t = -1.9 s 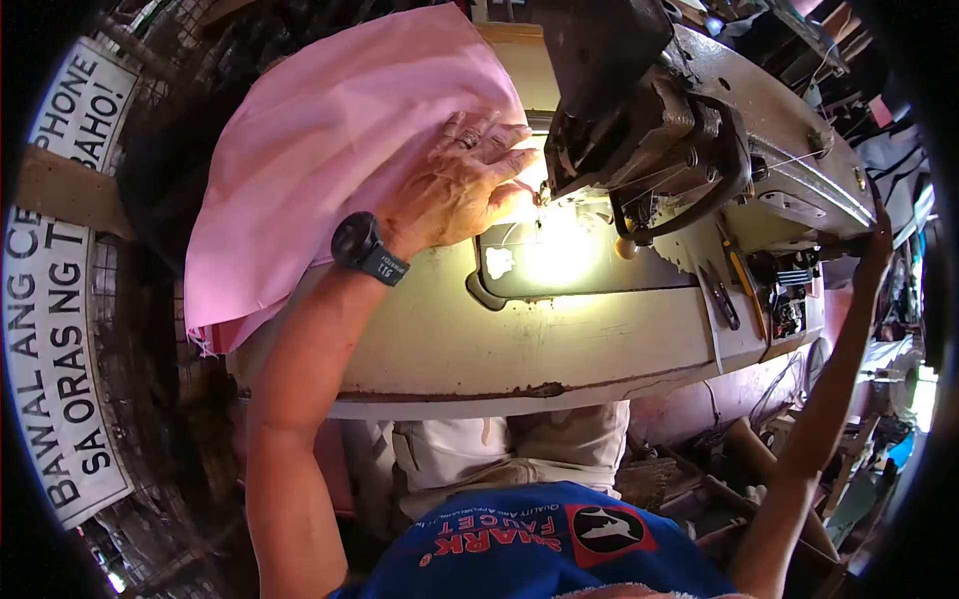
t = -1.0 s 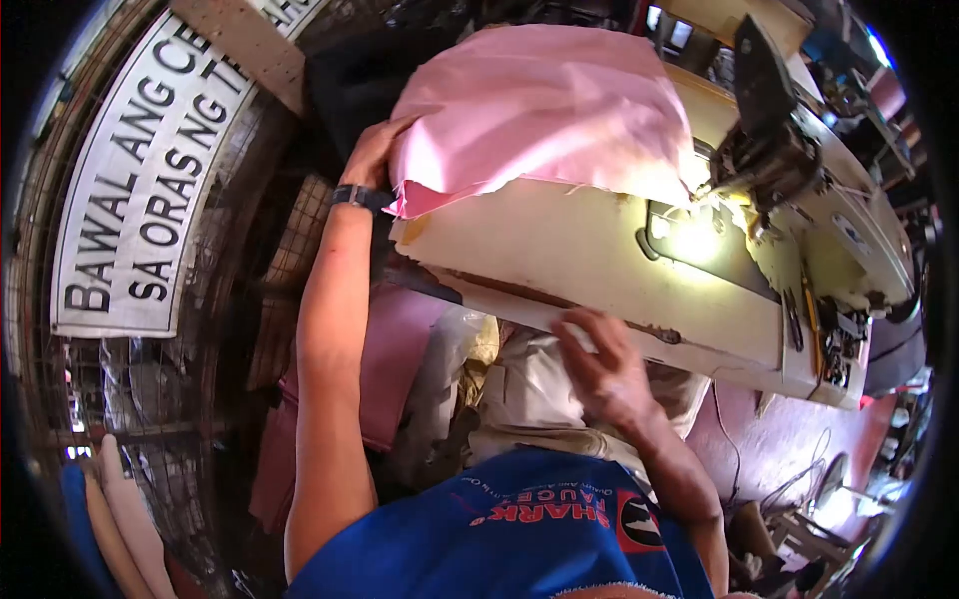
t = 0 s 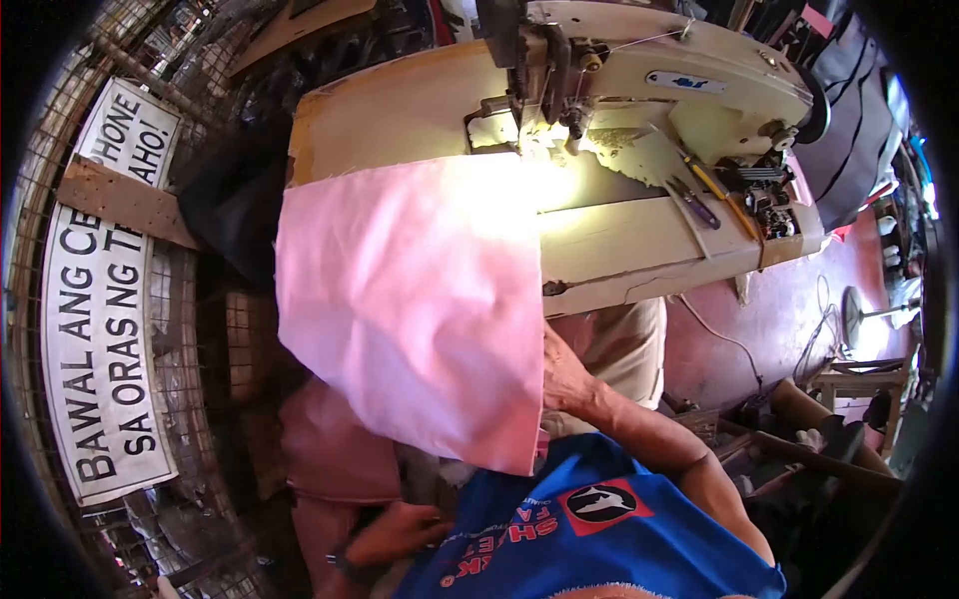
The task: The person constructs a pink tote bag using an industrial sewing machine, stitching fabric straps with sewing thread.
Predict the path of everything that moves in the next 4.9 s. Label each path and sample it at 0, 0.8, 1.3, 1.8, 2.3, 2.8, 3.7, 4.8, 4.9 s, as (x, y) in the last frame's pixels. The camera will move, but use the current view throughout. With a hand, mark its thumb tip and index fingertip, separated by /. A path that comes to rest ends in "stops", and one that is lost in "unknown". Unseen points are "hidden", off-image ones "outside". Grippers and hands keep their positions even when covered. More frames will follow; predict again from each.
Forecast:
pink fabric tote bag: (420, 299) (454, 276) (454, 263) (443, 255) (436, 222) (440, 225) (431, 224) (427, 213) (425, 212)
left hand: (446, 532)/(445, 524) (535, 232)/(516, 182) (530, 206)/(515, 158) (528, 233)/(527, 197) (518, 203)/(517, 166) (509, 198)/(509, 155) (519, 233)/(523, 193) (529, 235)/(522, 198) (531, 239)/(524, 198)
right hand: (504, 384)/(482, 340) (569, 408)/(542, 386) (555, 370)/(525, 350) (545, 375)/(516, 348) (538, 343)/(509, 310) (549, 351)/(515, 325) (547, 349)/(510, 309) (563, 348)/(528, 323) (564, 350)/(530, 326)

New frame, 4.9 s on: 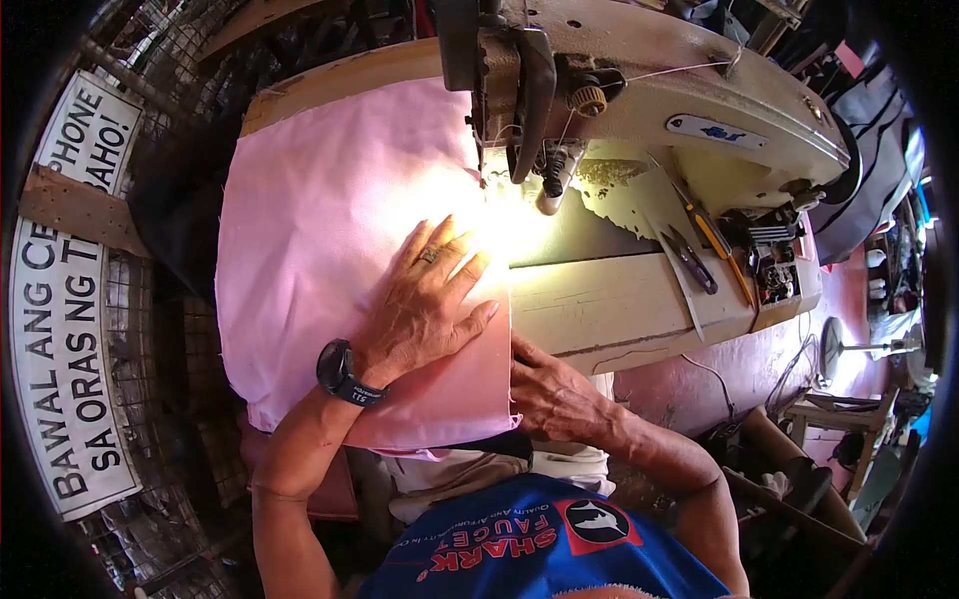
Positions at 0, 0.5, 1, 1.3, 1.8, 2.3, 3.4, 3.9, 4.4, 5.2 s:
pink fabric tote bag: (363, 262) (362, 231) (366, 227) (371, 245) (387, 263) (387, 271) (381, 278) (380, 279) (376, 283) (375, 289)
left hand: (487, 305)/(482, 254) (478, 267)/(477, 213) (471, 237)/(476, 184) (453, 364)/(466, 337) (475, 406)/(499, 386) (481, 386)/(471, 380) (479, 388)/(484, 366) (481, 382)/(486, 360) (477, 377)/(486, 365) (479, 380)/(495, 374)
right hand: (515, 426)/(480, 397) (508, 387)/(488, 363) (503, 362)/(483, 331) (515, 398)/(496, 355) (516, 403)/(491, 370) (541, 400)/(541, 382) (508, 381)/(491, 370) stops

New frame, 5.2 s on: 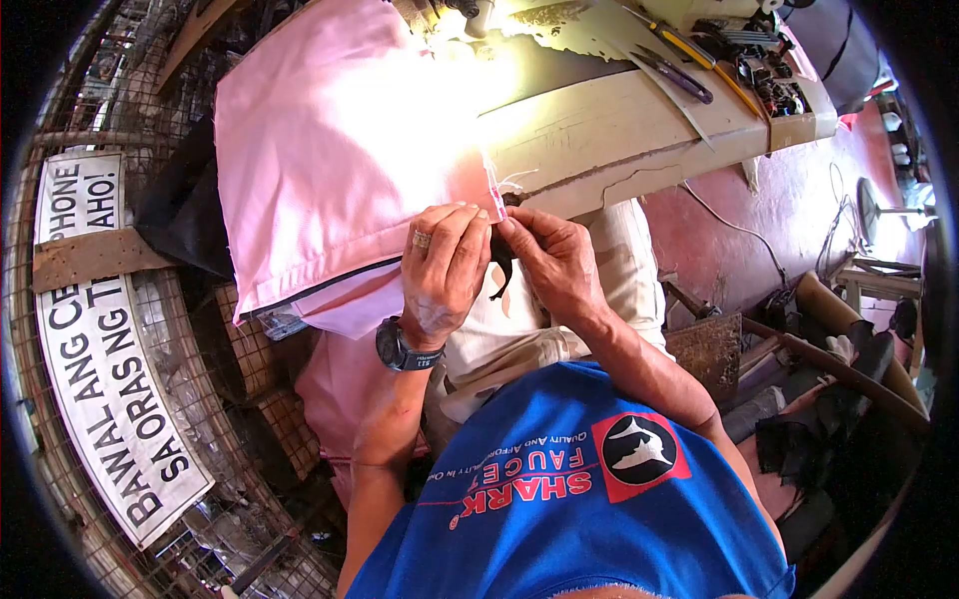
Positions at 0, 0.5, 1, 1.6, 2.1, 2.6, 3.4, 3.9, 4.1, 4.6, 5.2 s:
pink fabric tote bag: (345, 165) (343, 168) (330, 168) (304, 157) (319, 148) (323, 137) (321, 95) (319, 81) (320, 77) (317, 83) (322, 86)
left hand: (476, 228)/(484, 210) (482, 231)/(488, 210) (478, 233)/(481, 209) (462, 215)/(439, 178) (470, 230)/(470, 191) (460, 232)/(473, 188) (436, 146)/(450, 114) (421, 112)/(428, 81) (433, 105)/(439, 73) (439, 112)/(439, 87) (439, 115)/(430, 108)
right hand: (501, 226)/(490, 220) (508, 251)/(491, 225) (530, 243)/(501, 211) (515, 230)/(491, 203) (541, 255)/(509, 214) (543, 243)/(512, 213) (510, 150)/(485, 126) (491, 105)/(459, 94) (479, 94)/(456, 83) (486, 100)/(462, 86) (467, 88)/(459, 78)

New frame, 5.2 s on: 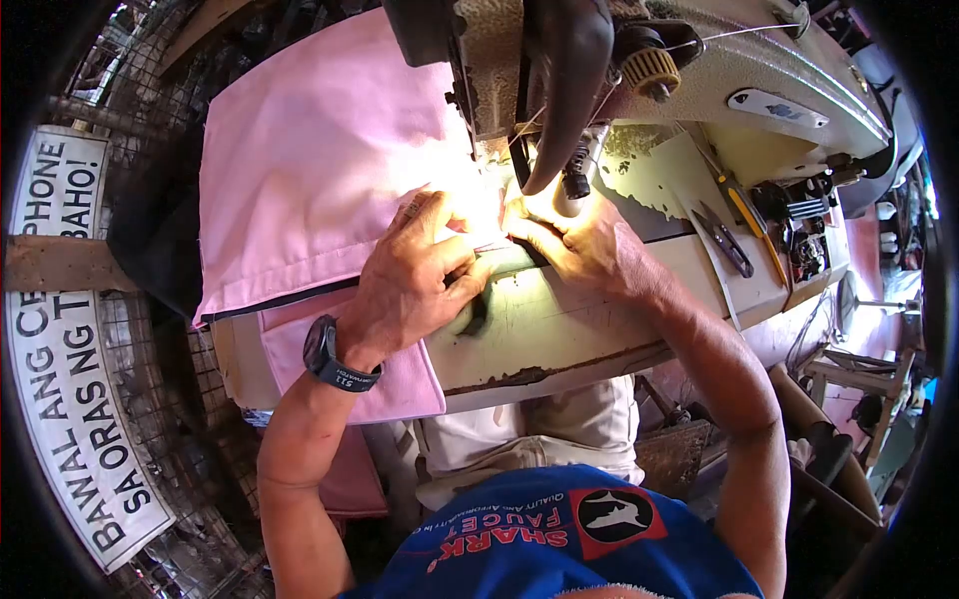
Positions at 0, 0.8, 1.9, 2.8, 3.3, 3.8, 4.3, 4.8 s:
pink fabric tote bag: (337, 187) (331, 182) (319, 156) (309, 151) (312, 154) (316, 151) (309, 155) (303, 159)
left hand: (478, 264)/(470, 256) (469, 267)/(495, 236) (465, 218)/(478, 194) (463, 195)/(474, 179) (461, 192)/(467, 179) (460, 191)/(467, 178) (463, 213)/(472, 197) (466, 222)/(468, 209)
right hand: (517, 235)/(508, 215) (555, 253)/(518, 231) (527, 247)/(503, 203) (794, 261)/(807, 217) (785, 261)/(799, 217) (779, 251)/(784, 219) (778, 250)/(783, 219) (846, 223)/(859, 191)

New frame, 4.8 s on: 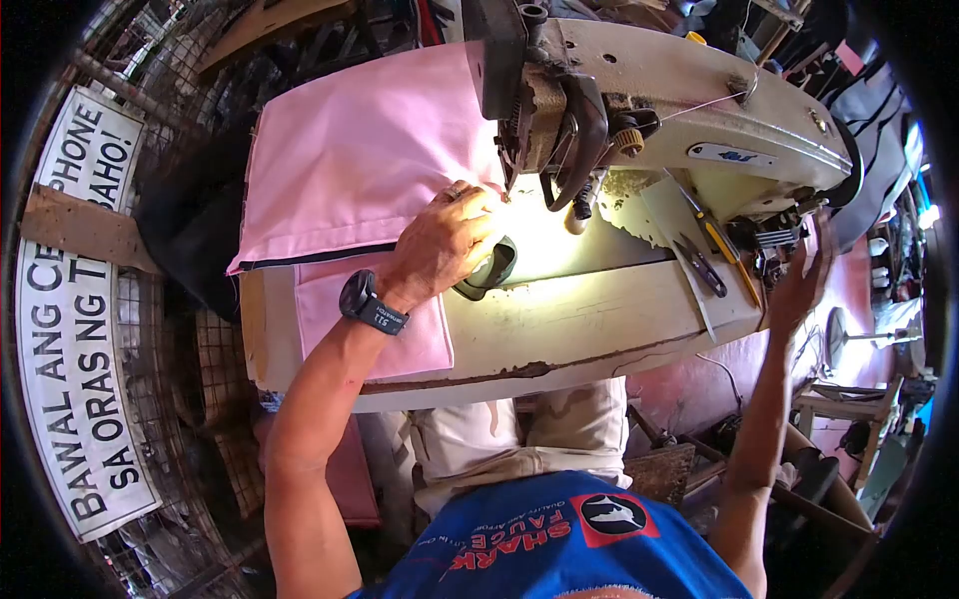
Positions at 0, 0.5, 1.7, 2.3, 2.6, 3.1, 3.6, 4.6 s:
pink fabric tote bag: (367, 172) (367, 166) (362, 162) (345, 178) (347, 213) (355, 184) (355, 207) (351, 201)
left hand: (494, 239)/(496, 229) (491, 229)/(499, 217) (484, 205)/(492, 185) (489, 225)/(496, 178) (492, 223)/(486, 181) (486, 219)/(488, 199) (481, 223)/(492, 190) (490, 228)/(491, 204)
right hand: (805, 243)/(817, 216) (821, 90)/(817, 89) (832, 230)/(831, 214) (839, 140)/(839, 137) (844, 135)/(843, 128) (838, 126)/(833, 103) (842, 134)/(839, 117) (851, 136)/(845, 119)

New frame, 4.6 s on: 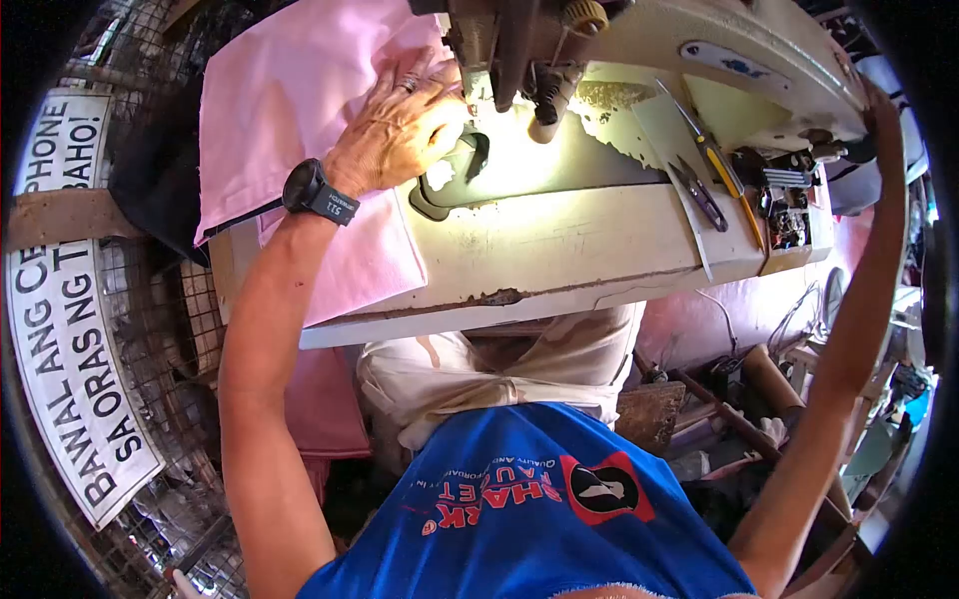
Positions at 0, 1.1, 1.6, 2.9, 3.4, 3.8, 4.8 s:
pink fabric tote bag: (300, 127) (279, 187) (261, 229) (262, 233) (259, 224) (250, 223) (212, 272)
dark thread snips: (700, 193) (700, 193) (696, 189) (433, 182) (428, 168) (409, 156) hidden
left hand: (454, 142)/(455, 116) (388, 161)/(403, 109) (405, 201)/(386, 137) (384, 184)/(385, 119) (380, 146)/(383, 113) (383, 148)/(385, 114) (341, 482)/(364, 441)
right hand: (874, 99)/(869, 81) (869, 96)/(872, 80) (696, 203)/(702, 180) (428, 199)/(438, 188) (407, 188)/(430, 165) (381, 172)/(399, 166) (667, 216)/(682, 189)

